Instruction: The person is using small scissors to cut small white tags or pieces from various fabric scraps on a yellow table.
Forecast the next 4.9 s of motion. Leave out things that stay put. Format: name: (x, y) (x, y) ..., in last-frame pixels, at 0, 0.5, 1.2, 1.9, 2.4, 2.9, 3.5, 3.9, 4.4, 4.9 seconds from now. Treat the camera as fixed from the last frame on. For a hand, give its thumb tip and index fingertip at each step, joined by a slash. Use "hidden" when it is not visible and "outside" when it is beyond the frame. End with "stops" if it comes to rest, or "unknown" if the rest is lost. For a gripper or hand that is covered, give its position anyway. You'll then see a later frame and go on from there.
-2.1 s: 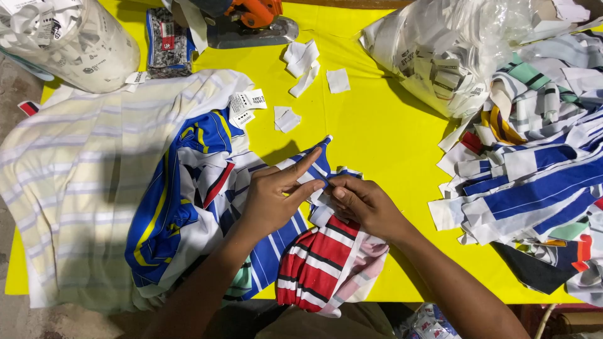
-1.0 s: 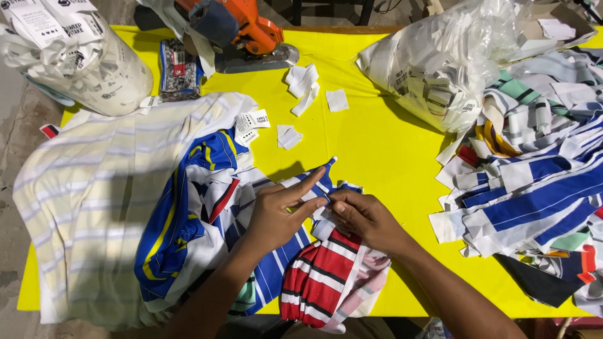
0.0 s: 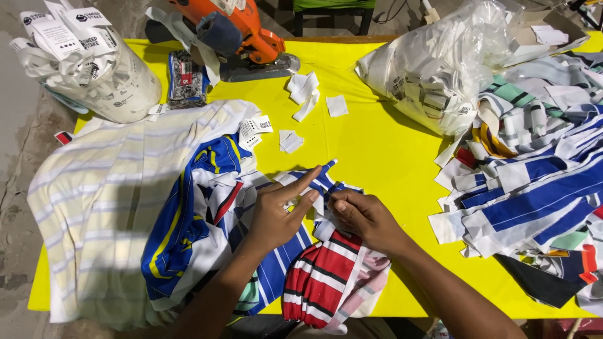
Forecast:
left hand: (313, 196)/(320, 170) (317, 201)/(321, 171) (318, 204)/(320, 173) (321, 207)/(324, 173) (320, 205)/(323, 174) (322, 204)/(324, 174) (320, 205)/(325, 176) (323, 207)/(328, 177) stops

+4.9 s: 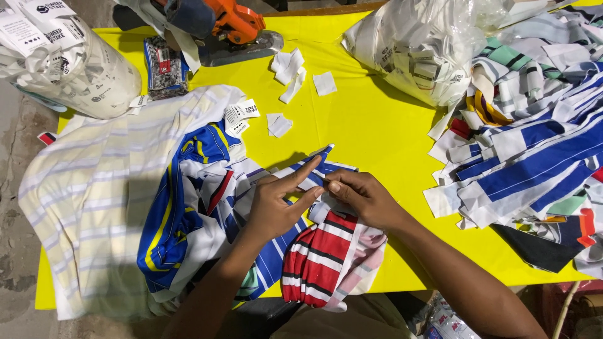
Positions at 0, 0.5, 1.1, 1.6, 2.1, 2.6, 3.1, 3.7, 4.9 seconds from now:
left hand: (317, 191)/(320, 160) (317, 191)/(319, 162) (319, 188)/(318, 156) (313, 176)/(316, 159) (312, 185)/(303, 156) (315, 188)/(304, 157) (316, 187)/(306, 156) (317, 188)/(308, 158) (303, 176)/(304, 155)
right hand: (334, 184)/(314, 185) (334, 184)/(314, 186) (334, 183)/(314, 186) (333, 184)/(315, 187) (334, 182)/(314, 185) (334, 184)/(314, 185) (334, 184)/(312, 184) (333, 183)/(313, 184) (343, 175)/(324, 175)

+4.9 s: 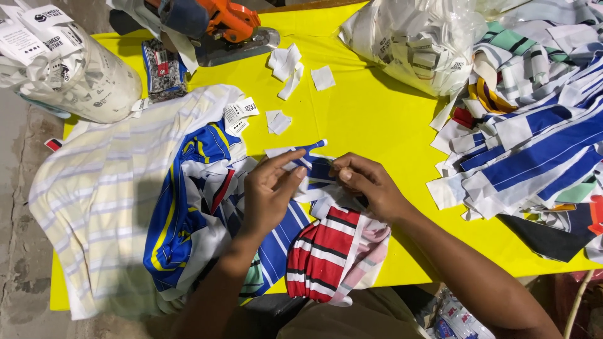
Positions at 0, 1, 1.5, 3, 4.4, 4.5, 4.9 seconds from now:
blue and white striped fabric piece: (318, 168) (331, 171) (328, 170) (316, 165) stops
small thread scissors: (337, 169) (363, 163) (366, 171) (335, 179) (328, 179) stops
left hand: (304, 172)/(304, 150) (317, 190)/(324, 170) (313, 182)/(327, 168) (310, 183)/(309, 151) (309, 187)/(312, 158) (311, 188)/(316, 157) (315, 189)/(317, 156)
right hand: (343, 169)/(325, 170) (344, 167)/(336, 166) (349, 165)/(341, 161) (340, 182)/(323, 182) (336, 177)/(321, 188) stops

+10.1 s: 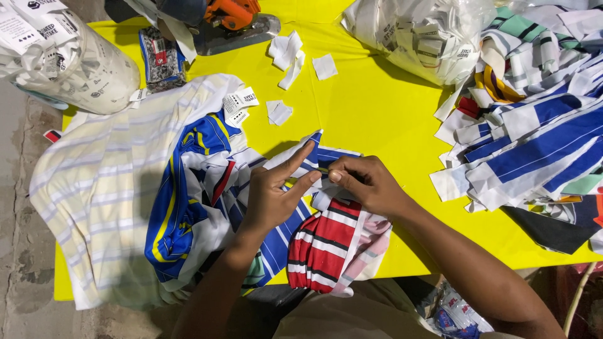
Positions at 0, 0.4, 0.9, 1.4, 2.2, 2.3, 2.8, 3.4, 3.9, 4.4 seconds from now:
left hand: (316, 177)/(312, 145) (316, 178)/(313, 146) (321, 179)/(318, 147) (321, 182)/(320, 150) (321, 176)/(321, 146) (321, 176)/(320, 146) (319, 176)/(326, 147) (311, 171)/(309, 145) (318, 171)/(319, 143) (318, 174)/(318, 146)

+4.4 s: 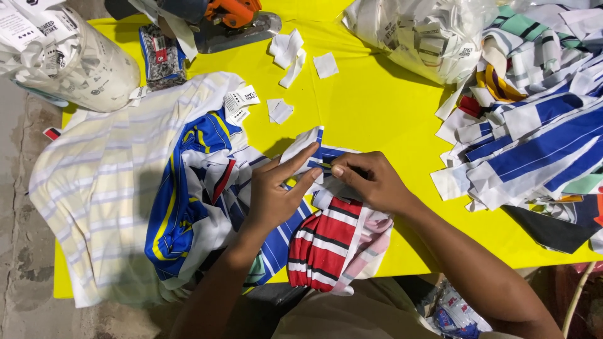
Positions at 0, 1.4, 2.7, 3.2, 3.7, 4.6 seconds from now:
left hand: (319, 173)/(319, 145) (322, 174)/(321, 144) (324, 176)/(324, 146) (325, 176)/(325, 146) (323, 175)/(324, 145) (300, 159)/(314, 153)

